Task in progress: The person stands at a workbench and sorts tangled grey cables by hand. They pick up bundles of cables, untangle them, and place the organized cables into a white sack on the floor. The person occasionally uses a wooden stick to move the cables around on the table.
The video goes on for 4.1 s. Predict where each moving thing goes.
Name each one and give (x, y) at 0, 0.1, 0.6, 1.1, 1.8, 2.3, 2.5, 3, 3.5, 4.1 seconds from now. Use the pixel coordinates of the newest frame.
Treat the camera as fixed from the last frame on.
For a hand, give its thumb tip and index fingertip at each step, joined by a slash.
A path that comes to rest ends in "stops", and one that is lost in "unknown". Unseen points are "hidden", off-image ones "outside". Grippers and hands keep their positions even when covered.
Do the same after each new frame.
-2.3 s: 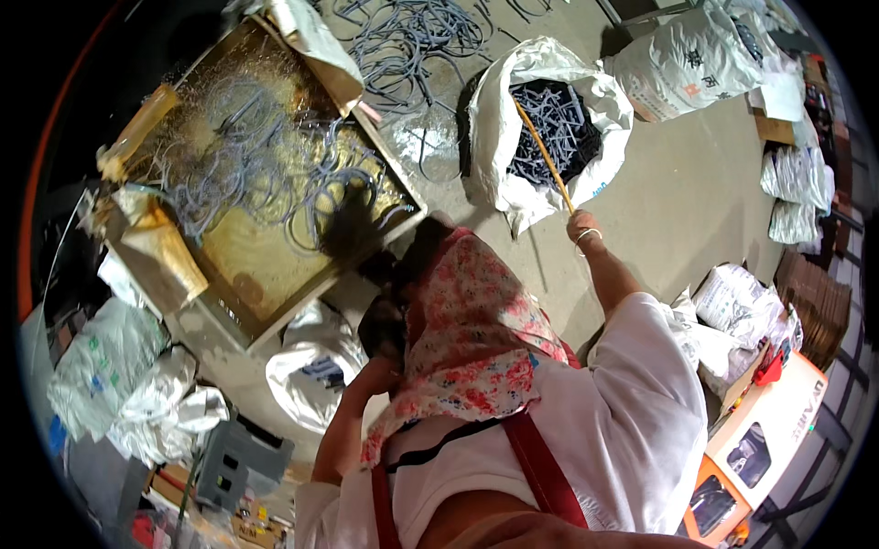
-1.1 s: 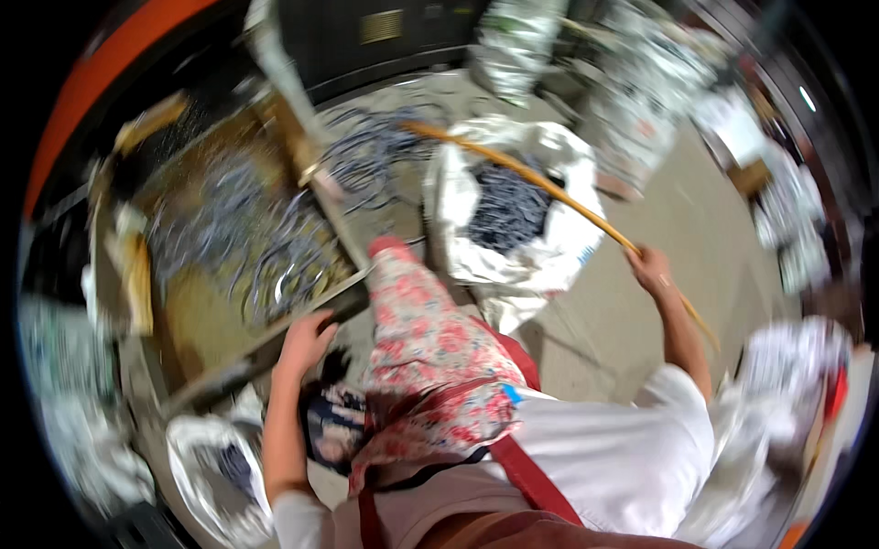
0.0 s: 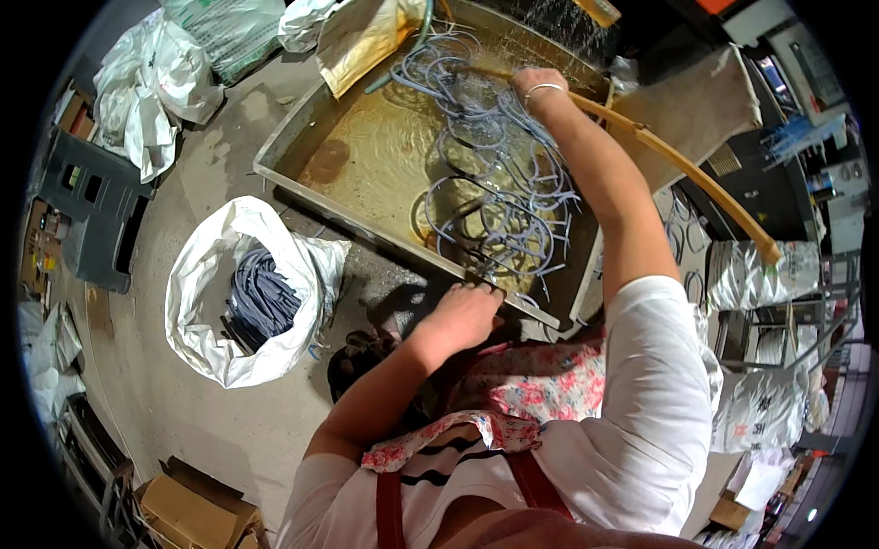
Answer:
long wooden stick: (635, 130) (605, 124) (652, 161) (662, 216) (685, 201) (671, 295) (672, 346) (699, 443) (683, 415) (683, 415)
left hand: (496, 320)/(495, 298) (494, 316)/(490, 294) (499, 313)/(496, 288) (494, 317)/(496, 291) (494, 316)/(493, 291) (505, 311)/(507, 283) (487, 292)/(487, 266) (467, 237)/(452, 210) (446, 204)/(430, 186) (456, 197)/(442, 183)
right hand: (529, 87)/(531, 87) (508, 96)/(506, 91) (536, 154)/(524, 143) (664, 217)/(638, 190) (609, 160)/(607, 156) (631, 275)/(628, 274) (669, 337)/(656, 315) (671, 533)/(676, 523) (642, 345)/(641, 335) (456, 253)/(470, 253)

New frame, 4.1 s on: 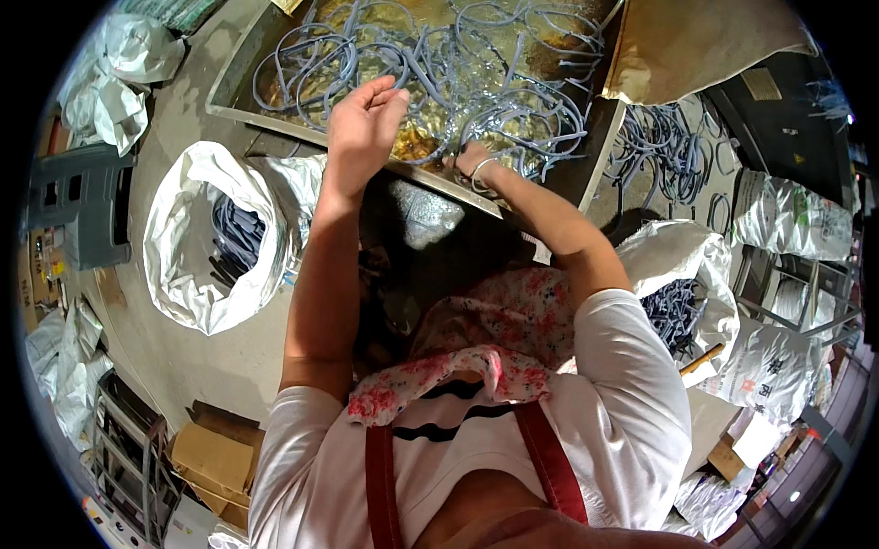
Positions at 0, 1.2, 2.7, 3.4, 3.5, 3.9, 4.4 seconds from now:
bundle of curved grey strips: (396, 69) (375, 49) (358, 43) (429, 45) (441, 47) (431, 52) (398, 48)
left hand: (403, 96)/(391, 81) (399, 64)/(406, 72) (391, 60)/(392, 60) (447, 83)/(446, 67) (456, 80)/(458, 62) (437, 67)/(436, 89) (366, 49)/(375, 79)
right hand: (441, 155)/(460, 154) (520, 170)/(524, 161) (468, 192)/(489, 191) (543, 121)/(555, 131) (557, 115)/(561, 127) (570, 63)/(546, 57) (491, 142)/(490, 114)

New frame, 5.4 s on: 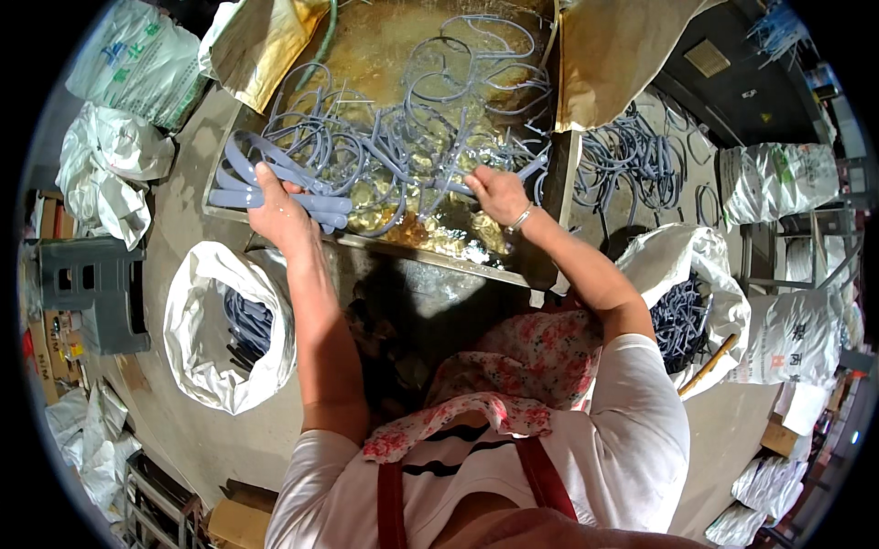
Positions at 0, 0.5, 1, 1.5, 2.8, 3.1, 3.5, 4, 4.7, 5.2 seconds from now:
bundle of curved grey strips: (254, 172) (291, 157) (304, 145) (321, 144) (309, 157) (366, 138) (325, 151) (317, 149) (263, 166) (278, 157)
left hand: (264, 166)/(279, 174) (312, 162)/(318, 162) (334, 154)/(335, 146) (357, 155)/(356, 161) (337, 162)/(336, 165) (389, 162)/(387, 152) (349, 157)/(354, 154) (355, 159)/(352, 159) (290, 158)/(287, 157) (322, 154)/(323, 158)
right hand: (467, 180)/(479, 183) (516, 180)/(510, 161) (501, 178)/(501, 176) (482, 176)/(488, 167) (463, 166)/(459, 166) (434, 148)/(418, 144) (466, 143)/(471, 136) (473, 130)/(484, 142) (450, 156)/(442, 148) (465, 114)/(485, 117)

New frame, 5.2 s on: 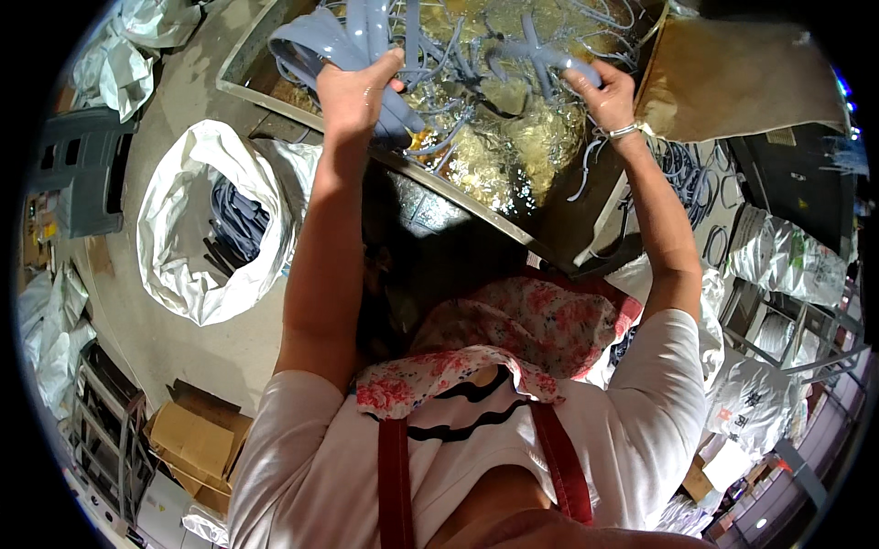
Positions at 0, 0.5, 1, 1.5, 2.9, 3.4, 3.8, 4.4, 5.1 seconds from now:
bundle of curved grey strips: (343, 38) (410, 38) (383, 33) (314, 47) (455, 66) (436, 71) (479, 114) (489, 155) (506, 153)
bunch of thin grey offcuts: hidden hidden hidden hidden (480, 197) (735, 303) hidden hidden hidden
left hand: (402, 52)/(398, 57) (443, 70)/(448, 59) (388, 59)/(391, 62) (354, 58)/(346, 55) (409, 37)/(417, 42) (382, 35)/(388, 38) (427, 52)/(436, 58) (472, 88)/(488, 92) (462, 72)/(482, 76)
right hand: (567, 75)/(582, 87) (601, 37)/(594, 72) (479, 55)/(471, 30) (487, 37)/(494, 29) (461, 185)/(464, 169) (735, 297)/(758, 284) (703, 294)/(710, 287) (661, 179)/(650, 186) (558, 177)/(549, 175)

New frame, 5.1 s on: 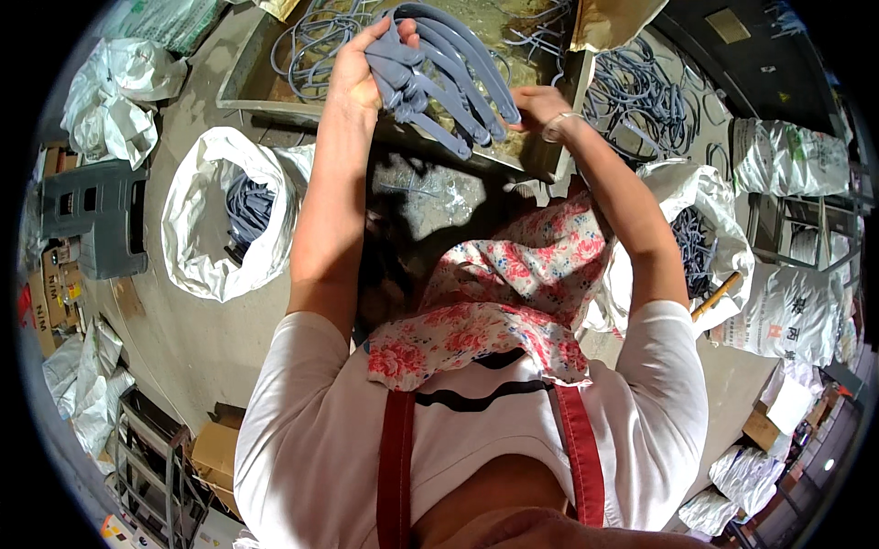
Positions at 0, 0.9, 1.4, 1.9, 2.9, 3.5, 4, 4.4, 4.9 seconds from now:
bundle of curved grey strips: (439, 69) (468, 25) (409, 61) (435, 76) (432, 46) (429, 50) (424, 42) (430, 34) (436, 32)
left hand: (385, 22)/(401, 22) (431, 43)/(450, 48) (392, 36)/(414, 39) (387, 21)/(410, 17) (378, 28)/(402, 26) (366, 36)/(386, 39) (361, 41)/(373, 51) (378, 62)/(378, 71) (404, 96)/(406, 94)
right hand: (509, 96)/(503, 98) (509, 61)/(502, 66) (588, 115)/(597, 112) (565, 73)/(552, 93) (464, 112)/(447, 109) (462, 89)/(444, 97) (457, 100)/(453, 102) (469, 96)/(468, 94) (492, 51)/(483, 48)

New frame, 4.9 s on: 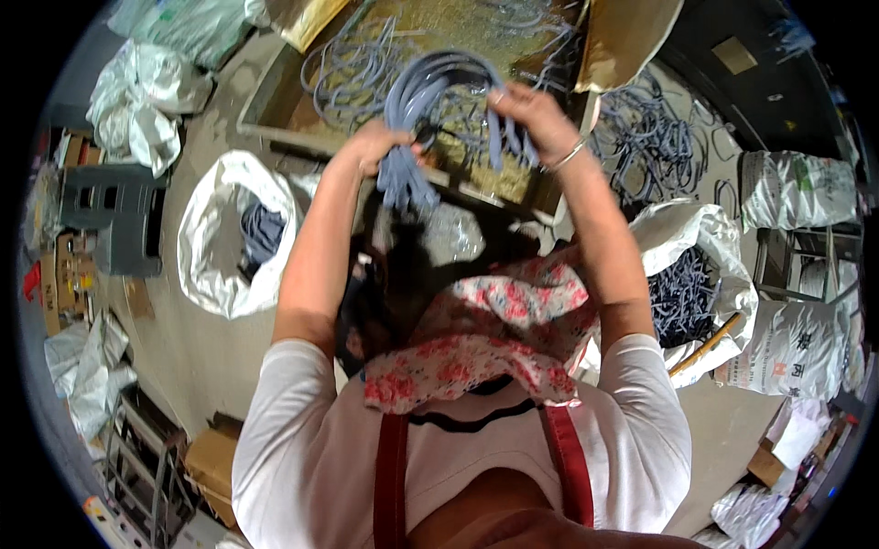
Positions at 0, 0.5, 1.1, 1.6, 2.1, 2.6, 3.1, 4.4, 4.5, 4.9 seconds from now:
bundle of curved grey strips: (442, 75) (462, 91) (465, 80) (463, 73) (445, 104) (441, 108) (439, 74) (407, 55) (397, 55) (354, 25)
left hand: (412, 136)/(415, 134) (438, 135)/(442, 138) (436, 126)/(439, 128) (423, 104)/(418, 112) (417, 93)/(416, 72) (419, 91)/(418, 63) (394, 119)/(397, 97) (374, 117)/(402, 109) (365, 118)/(388, 105) (344, 100)/(336, 84)
right hand: (491, 97)/(485, 93) (529, 71)/(506, 64) (545, 80)/(515, 72) (512, 116)/(504, 112) (496, 123)/(477, 119) (494, 122)/(477, 119) (534, 88)/(493, 103) (532, 47)/(452, 71) (499, 61)/(453, 81) (448, 81)/(456, 77)

